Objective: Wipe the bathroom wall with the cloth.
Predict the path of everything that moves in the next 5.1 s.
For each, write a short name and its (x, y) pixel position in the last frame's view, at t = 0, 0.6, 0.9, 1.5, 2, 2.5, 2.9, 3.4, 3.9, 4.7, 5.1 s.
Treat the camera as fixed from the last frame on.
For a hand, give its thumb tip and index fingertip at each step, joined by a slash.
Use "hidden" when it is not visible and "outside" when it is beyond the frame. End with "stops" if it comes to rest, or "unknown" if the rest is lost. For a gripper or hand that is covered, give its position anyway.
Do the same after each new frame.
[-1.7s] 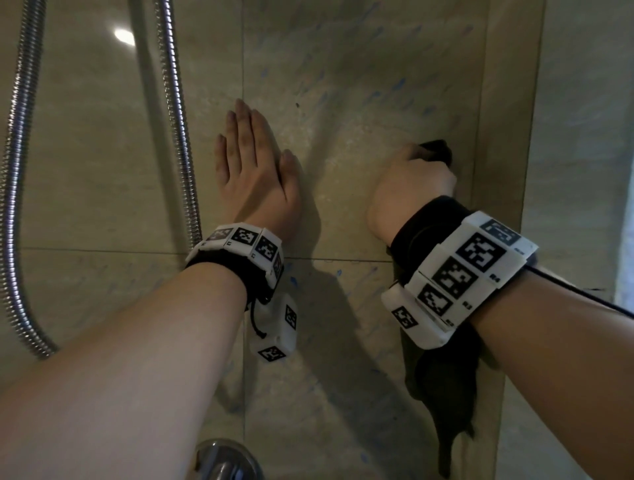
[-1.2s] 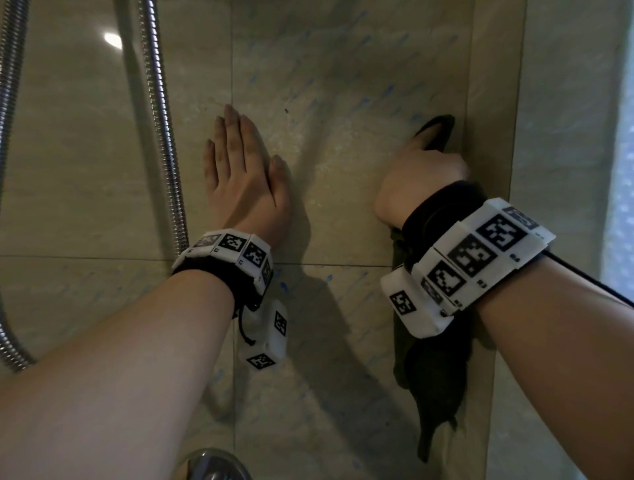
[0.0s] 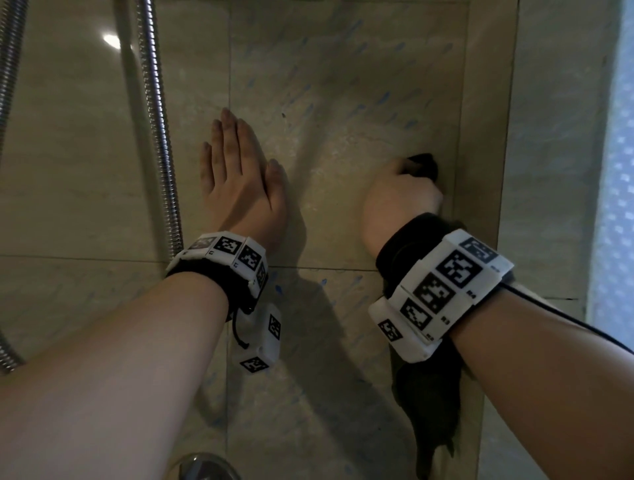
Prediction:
dark green cloth: (428, 378) (417, 355) (428, 358) (411, 356) (428, 357) (314, 294) (337, 264) (306, 281) (311, 316) (255, 225) (246, 280)
left hand: (268, 161)/(233, 119) (268, 162)/(234, 118) (268, 160)/(234, 118) (268, 162)/(233, 118) (268, 162)/(233, 119) (270, 158)/(237, 118) (240, 118)/(244, 107) (283, 85)/(311, 125) (284, 101)/(309, 142) (215, 90)/(243, 110) (234, 116)/(254, 148)
right hand: (382, 201)/(409, 158) (377, 184)/(404, 119) (382, 192)/(418, 134) (363, 181)/(375, 116) (371, 187)/(384, 145) (310, 196)/(319, 133) (302, 96)/(291, 123) (293, 92)/(277, 111) (300, 118)/(293, 114) (369, 163)/(428, 128) (373, 167)/(428, 133)

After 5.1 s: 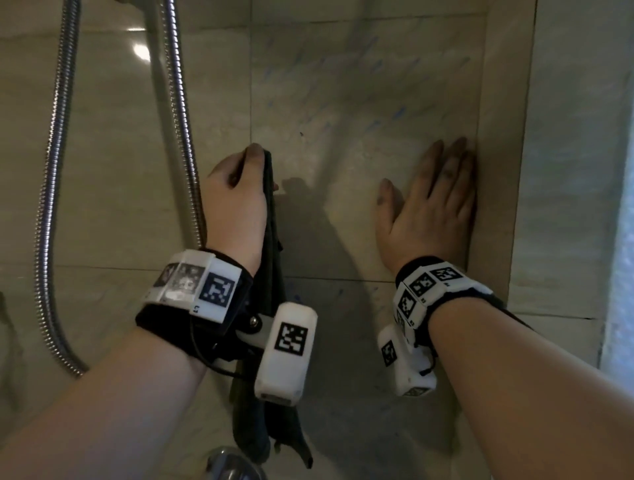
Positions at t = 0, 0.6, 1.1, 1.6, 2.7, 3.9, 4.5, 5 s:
dark green cloth: (267, 292) (256, 368) (306, 302) (270, 339) (282, 341) (293, 355) (281, 343) (273, 336)
left hand: (256, 141)/(274, 168) (277, 190)/(245, 150) (298, 199)/(310, 148) (290, 179)/(300, 124) (307, 164)/(323, 116) (338, 190)/(347, 145) (324, 172)/(341, 125) (324, 166)/(346, 119)

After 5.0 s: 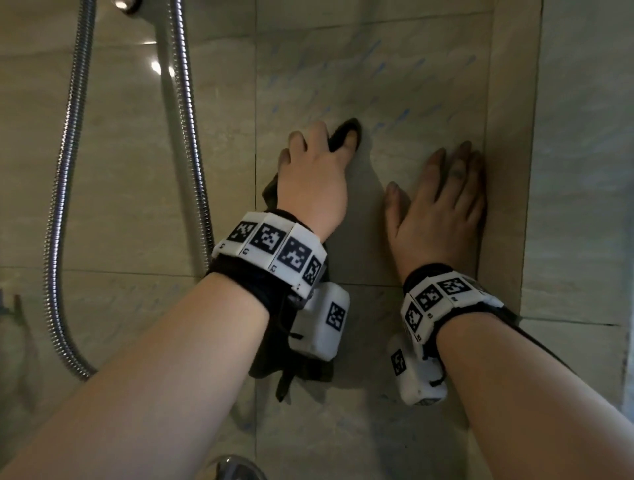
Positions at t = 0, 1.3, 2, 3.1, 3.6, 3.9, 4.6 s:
dark green cloth: (277, 341) (337, 284) (335, 282) (322, 327) (271, 344) (301, 317) (263, 320)
left hand: (328, 169)/(350, 122) (347, 153)/(365, 125) (348, 146)/(355, 118) (321, 181)/(319, 162) (307, 156)/(298, 130) (301, 179)/(305, 158) (309, 145)/(313, 94)
right hand: (396, 182)/(448, 153) (419, 192)/(448, 156) (415, 193)/(445, 157) stops

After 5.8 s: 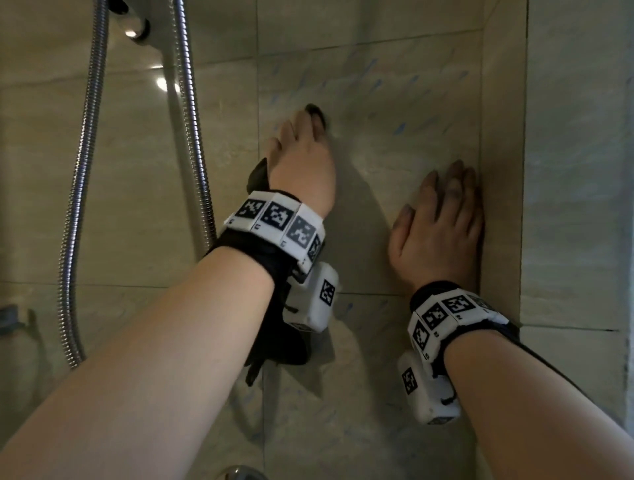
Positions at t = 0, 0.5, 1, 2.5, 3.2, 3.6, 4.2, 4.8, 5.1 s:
dark green cloth: (274, 322) (254, 336) (315, 325) (249, 333) (266, 344) (352, 321) (297, 296) (240, 292) (251, 321)
left hand: (310, 152)/(309, 104) (302, 151)/(299, 130) (300, 174)/(298, 137) (290, 164)/(284, 153) (295, 167)/(279, 131) (354, 154)/(356, 118) (281, 168)/(279, 163) (260, 152)/(244, 120) (282, 139)/(286, 84)

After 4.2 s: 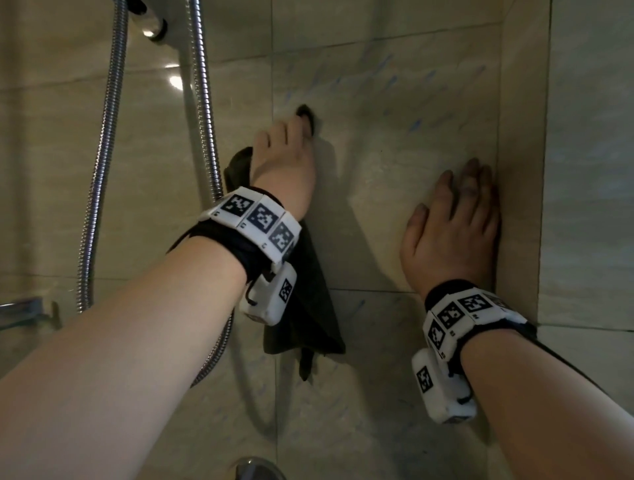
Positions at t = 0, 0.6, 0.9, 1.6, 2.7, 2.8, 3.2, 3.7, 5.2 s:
dark green cloth: (309, 292) (253, 288) (265, 317) (285, 305) (266, 301) (264, 291) (262, 267) (268, 289) (270, 250)
left hand: (295, 166)/(292, 160) (274, 150)/(258, 118) (295, 137)/(301, 82) (269, 156)/(267, 122) (269, 129)/(265, 92) (266, 118)/(263, 74) (268, 107)/(271, 43) (270, 130)/(287, 75) (298, 103)/(309, 39)

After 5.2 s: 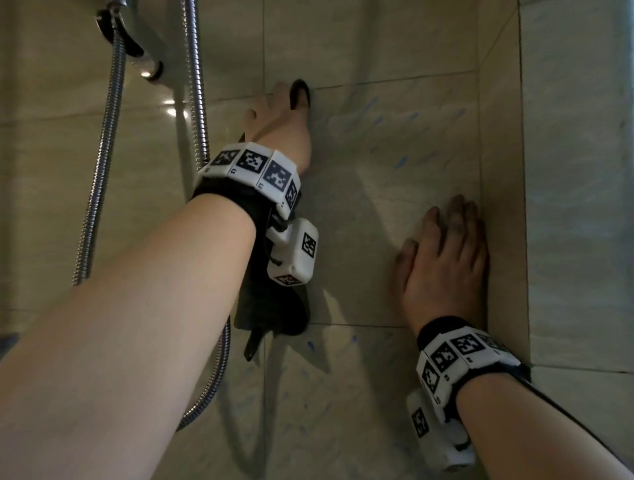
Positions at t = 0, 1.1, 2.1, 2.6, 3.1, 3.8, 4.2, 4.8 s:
dark green cloth: (260, 282) (284, 299) (282, 300) (277, 272) (285, 257) (299, 299) (307, 315) (269, 297)
left hand: (289, 140)/(298, 81) (301, 159)/(317, 107) (294, 136)/(297, 86) (304, 159)/(339, 116) (295, 130)/(314, 82) (283, 161)/(281, 146) (316, 177)/(323, 147) (293, 131)/(290, 80)

